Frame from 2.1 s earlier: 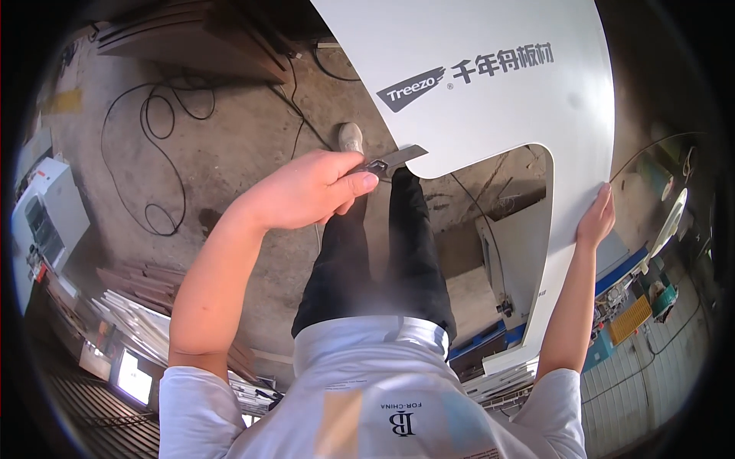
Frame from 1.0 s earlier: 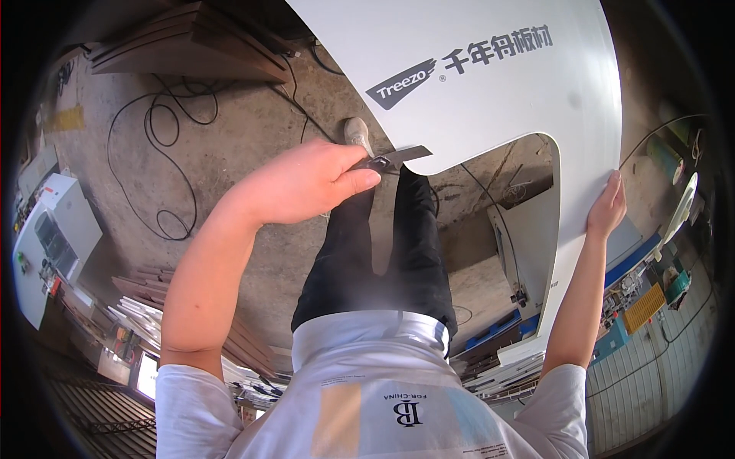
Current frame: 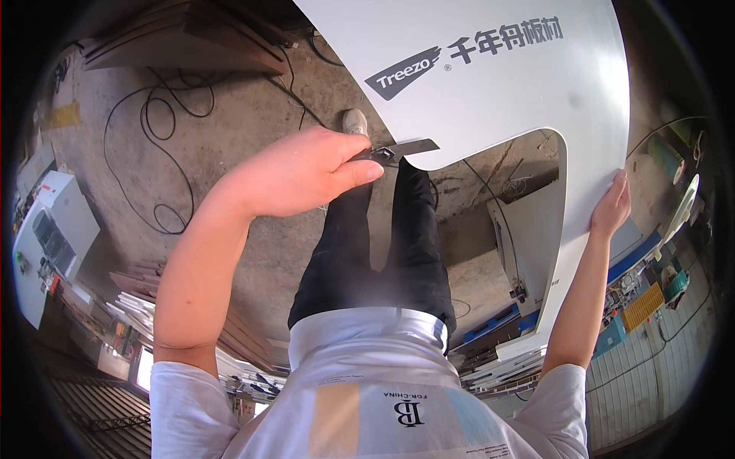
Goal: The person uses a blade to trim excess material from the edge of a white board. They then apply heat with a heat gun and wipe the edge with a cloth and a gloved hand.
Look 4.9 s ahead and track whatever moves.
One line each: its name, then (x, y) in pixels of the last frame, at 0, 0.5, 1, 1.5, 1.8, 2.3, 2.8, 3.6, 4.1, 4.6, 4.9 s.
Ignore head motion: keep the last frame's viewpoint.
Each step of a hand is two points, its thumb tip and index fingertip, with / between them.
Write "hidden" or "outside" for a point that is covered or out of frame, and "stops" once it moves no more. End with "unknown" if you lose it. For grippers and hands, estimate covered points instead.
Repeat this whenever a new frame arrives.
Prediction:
large white board with U-shaped cutout: (544, 87) (544, 87) (545, 88) (545, 89) (545, 88) (544, 88) (543, 86) (539, 81) (532, 79) stops
utility knife: (393, 151) (394, 149) (394, 152) (396, 156) (396, 156) (399, 163) (405, 173) (435, 179) (448, 165) (466, 159) (471, 155)
left hand: (376, 168)/(343, 171) (377, 168)/(342, 169) (380, 171)/(344, 176) (382, 176)/(346, 181) (384, 177)/(346, 183) (385, 186)/(350, 194) (398, 197)/(382, 209) (445, 197)/(439, 216) (458, 183)/(456, 200) (476, 179)/(470, 196) (481, 174)/(475, 192)

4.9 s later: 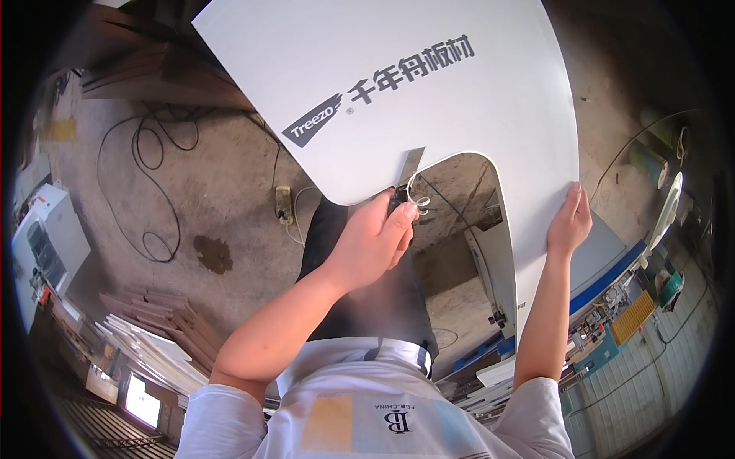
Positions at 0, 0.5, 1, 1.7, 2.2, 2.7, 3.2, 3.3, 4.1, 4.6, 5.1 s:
large white board with U-shaped cutout: (477, 107) (473, 111) (468, 114) (450, 109) (439, 129) (432, 130) (427, 131) (425, 130) (425, 125) (423, 121) (424, 119)
utility knife: (403, 187) (414, 181) (423, 175) (411, 171) (419, 179) (417, 175) (433, 173) (434, 173) (442, 180) (445, 183) (458, 193)
left hand: (412, 205)/(411, 222) (420, 197)/(421, 215) (431, 195)/(428, 212) (416, 196)/(418, 204) (424, 205)/(421, 214) (422, 204)/(417, 215) (436, 204)/(427, 213) (437, 204)/(427, 213) (445, 206)/(431, 210) (442, 209)/(428, 212) (452, 215)/(431, 213)
right hand: (579, 183)/(567, 188) (579, 185)/(566, 194) (575, 187)/(563, 193) (573, 216)/(562, 220) (572, 255)/(555, 270) (569, 258)/(556, 276) stops

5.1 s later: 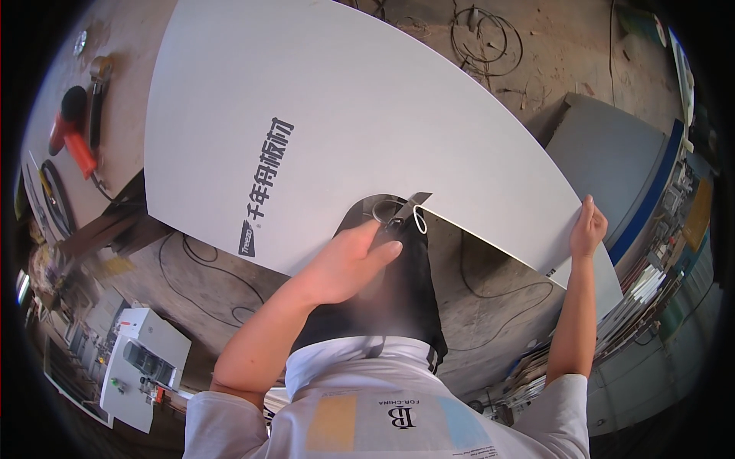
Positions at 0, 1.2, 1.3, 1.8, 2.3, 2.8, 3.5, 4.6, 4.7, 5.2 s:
large white board with U-shaped cutout: (379, 130) (408, 144) (413, 149) (432, 159) (462, 174) (494, 191) (527, 214) (491, 201) stops
utility knife: (401, 216) (432, 228) (433, 228) (455, 237) (474, 245) (492, 255) (523, 271) stops
left hand: (398, 243)/(386, 245) (423, 250)/(400, 245) (425, 251)/(402, 246) (445, 258)/(431, 249) (466, 266)/(454, 258) (485, 273)/(472, 265) (520, 284)/(511, 277) stops
right hand: (589, 196)/(583, 218) (585, 193)/(578, 214) (585, 192)/(578, 213) (583, 191)/(575, 211) (582, 190)/(573, 215) (582, 191)/(568, 210) (578, 187)/(564, 205) (590, 279)/(613, 269) stops

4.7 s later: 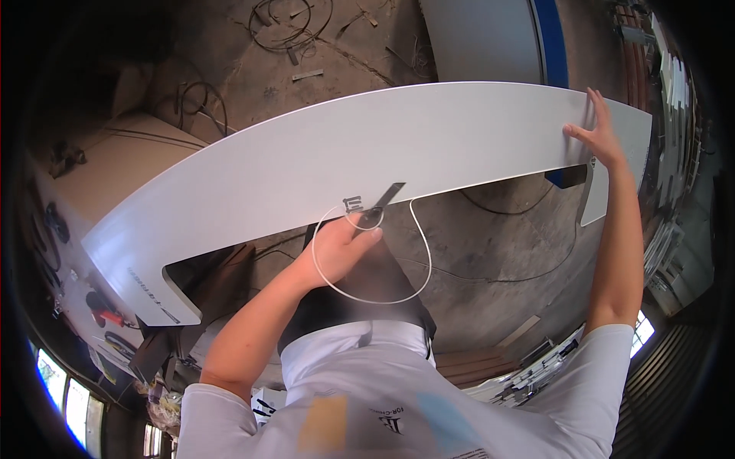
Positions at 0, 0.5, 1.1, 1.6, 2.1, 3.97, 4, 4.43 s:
large white board with U-shaped cutout: (350, 151) (356, 150) hidden hidden hidden (417, 138) (419, 138) (447, 133)
utility knife: (378, 207) (370, 211) (370, 208) (383, 207) (392, 205) (465, 187) (467, 187) (491, 181)
left hand: (375, 236)/(372, 231) (367, 237)/(364, 235) (368, 233)/(362, 237) (380, 232)/(375, 230) (393, 228)/(388, 227) (471, 205)/(454, 217) (472, 204)/(456, 216) (496, 198)/(478, 208)

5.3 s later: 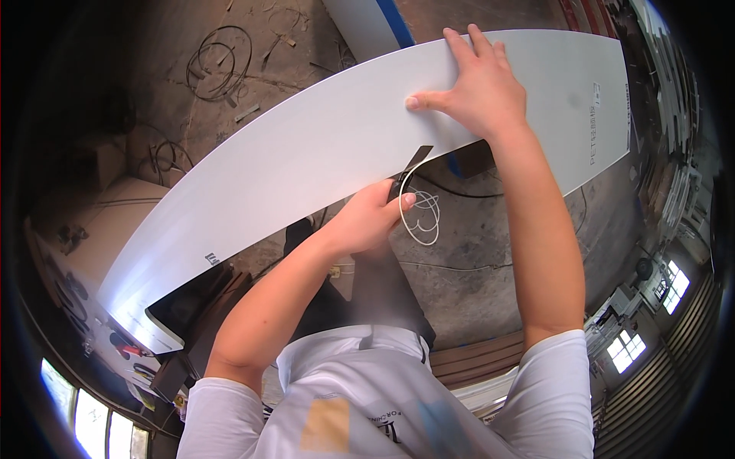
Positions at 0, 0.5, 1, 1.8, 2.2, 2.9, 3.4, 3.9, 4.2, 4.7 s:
large white board with U-shaped cutout: (339, 138) (354, 127) (294, 158) (342, 124) (376, 110) (370, 131) (369, 136) (366, 140) (367, 138) (375, 131)
utility knife: (405, 173) (421, 165) (425, 165) (353, 195) (344, 201) (353, 205) (352, 208) (357, 208) (359, 207) (377, 198)
left hand: (417, 193)/(396, 208) (432, 186)/(413, 201) (432, 186)/(425, 197) (367, 216)/(361, 227) (354, 221)/(339, 236) (359, 228)/(346, 244) (358, 227)/(346, 244) (357, 231)/(355, 235) (360, 232)/(359, 239) (383, 221)/(370, 236)
right hand: (421, 103)/(458, 31) (441, 94)/(473, 41) (578, 164)/(560, 161) (552, 176)/(529, 169) (550, 185)/(527, 179) (580, 171)/(559, 163) (578, 172)/(557, 163) (584, 168)/(566, 159) stops

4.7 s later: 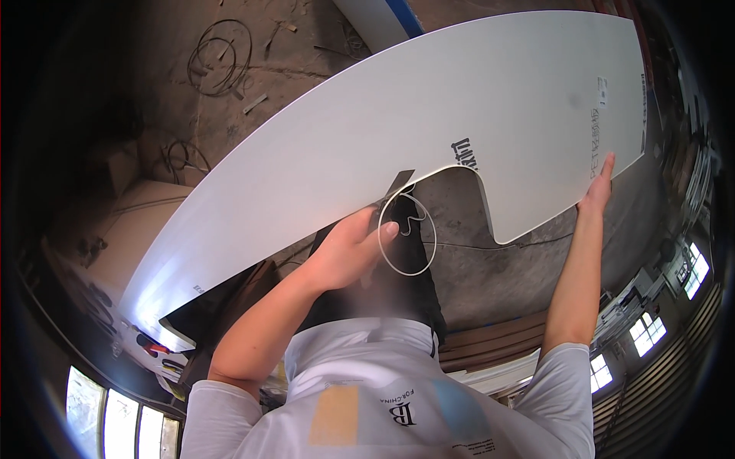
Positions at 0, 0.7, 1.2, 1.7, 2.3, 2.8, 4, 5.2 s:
large white board with U-shaped cutout: (388, 115) (397, 106) (399, 101) (406, 95) (412, 91) (419, 94) (427, 99) hidden
utility knife: (388, 196) (415, 181) (423, 178) (426, 178) (431, 176) (435, 178) (439, 188) (445, 204)
left hand: (395, 222)/(383, 237) (426, 205)/(407, 224) (430, 202)/(415, 219) (431, 201)/(417, 218) (435, 202)/(428, 218) (438, 204)/(423, 217) (437, 210)/(414, 215) (441, 224)/(418, 219)

